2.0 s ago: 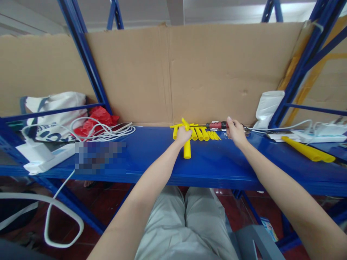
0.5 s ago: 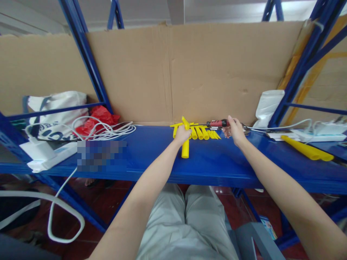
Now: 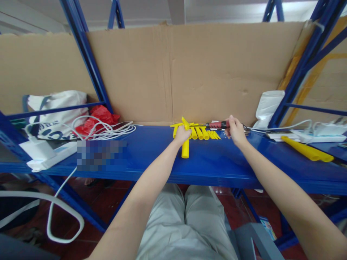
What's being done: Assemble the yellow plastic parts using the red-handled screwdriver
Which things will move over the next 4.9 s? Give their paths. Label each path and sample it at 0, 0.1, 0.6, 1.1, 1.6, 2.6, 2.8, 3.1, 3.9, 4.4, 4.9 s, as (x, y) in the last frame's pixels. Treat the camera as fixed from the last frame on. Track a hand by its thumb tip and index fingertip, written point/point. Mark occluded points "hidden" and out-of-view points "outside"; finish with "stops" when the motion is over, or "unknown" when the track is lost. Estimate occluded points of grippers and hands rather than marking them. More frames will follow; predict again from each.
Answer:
red-handled screwdriver: (216, 125) (216, 125) (217, 124) (218, 124) (219, 125) (219, 125) (218, 125) (218, 126) (217, 127) (221, 124) (207, 136)
right hand: (227, 114)/(226, 121) (225, 115)/(227, 121) (224, 116)/(228, 120) (226, 115)/(228, 122) (227, 115)/(230, 123) (228, 118)/(229, 124) (227, 121)/(226, 123) (225, 120)/(228, 124) (225, 119)/(228, 124) (229, 117)/(234, 122) (213, 130)/(218, 133)

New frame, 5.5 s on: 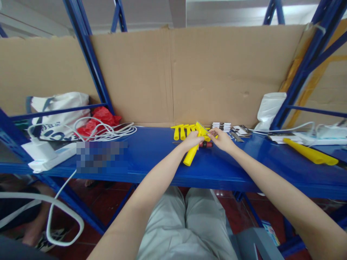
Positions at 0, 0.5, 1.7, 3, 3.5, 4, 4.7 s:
right hand: (208, 135)/(208, 134) (210, 135)/(210, 135) (210, 135)/(209, 135) (211, 138)/(209, 139) (210, 139)/(209, 139) (210, 138)/(210, 139) (207, 147)/(208, 147)

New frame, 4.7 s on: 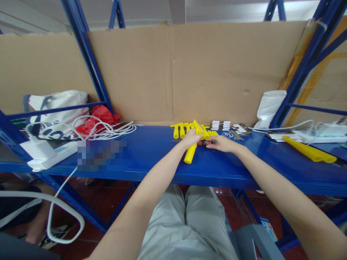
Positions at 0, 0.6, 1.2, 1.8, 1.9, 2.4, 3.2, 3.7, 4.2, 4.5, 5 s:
red-handled screwdriver: (203, 143) (207, 135) (232, 121) (229, 122) stops
right hand: (206, 145)/(207, 145) (215, 134)/(217, 133) (248, 110)/(249, 117) (244, 110)/(245, 118) (243, 110)/(245, 118) (244, 112)/(243, 118) (238, 112)/(239, 118) (237, 112)/(240, 119) (235, 113)/(239, 117) stops

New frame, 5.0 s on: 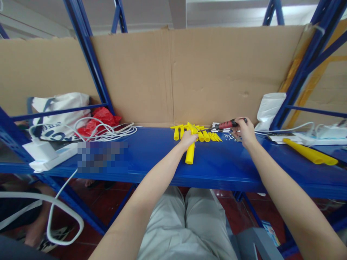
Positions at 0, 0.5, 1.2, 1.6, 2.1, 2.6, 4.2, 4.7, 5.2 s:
red-handled screwdriver: (227, 124) (229, 124) (206, 143) stops
left hand: (196, 138)/(197, 138) (197, 137)/(197, 136) (198, 138)/(199, 137) (203, 140)/(204, 140) (205, 143)/(206, 143) (204, 143)/(205, 142) stops
right hand: (234, 116)/(238, 120) (240, 117)/(242, 120) (210, 142)/(214, 141) (209, 135)/(209, 135) (211, 135)/(211, 136) (211, 135)/(211, 135) (234, 133)/(233, 135) (234, 138)/(233, 137) (238, 137)/(235, 137)

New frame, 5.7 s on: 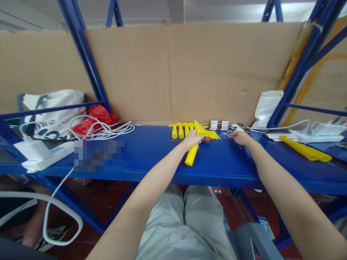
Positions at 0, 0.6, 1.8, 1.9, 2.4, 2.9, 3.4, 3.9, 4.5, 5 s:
red-handled screwdriver: (205, 140) (205, 140) (205, 140) (205, 140) (205, 140) (205, 140) (205, 140) (208, 140) (207, 138) (228, 128)
right hand: (235, 137)/(229, 138) (234, 131)/(231, 133) (230, 127)/(223, 126) (234, 125)/(225, 125) (237, 121)/(226, 124) unknown

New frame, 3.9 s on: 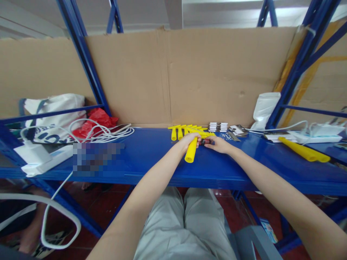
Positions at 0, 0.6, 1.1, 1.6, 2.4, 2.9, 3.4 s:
red-handled screwdriver: (207, 142) (206, 140) (226, 129) (231, 123) (227, 124) stops
left hand: (201, 137)/(200, 137) (200, 137)/(200, 136) (200, 137)/(199, 136) (199, 137)/(193, 129) (205, 138)/(203, 134) stops
right hand: (204, 145)/(202, 143) (210, 140)/(213, 139) (236, 114)/(238, 122) (249, 110)/(247, 120) (244, 111)/(243, 122) stops

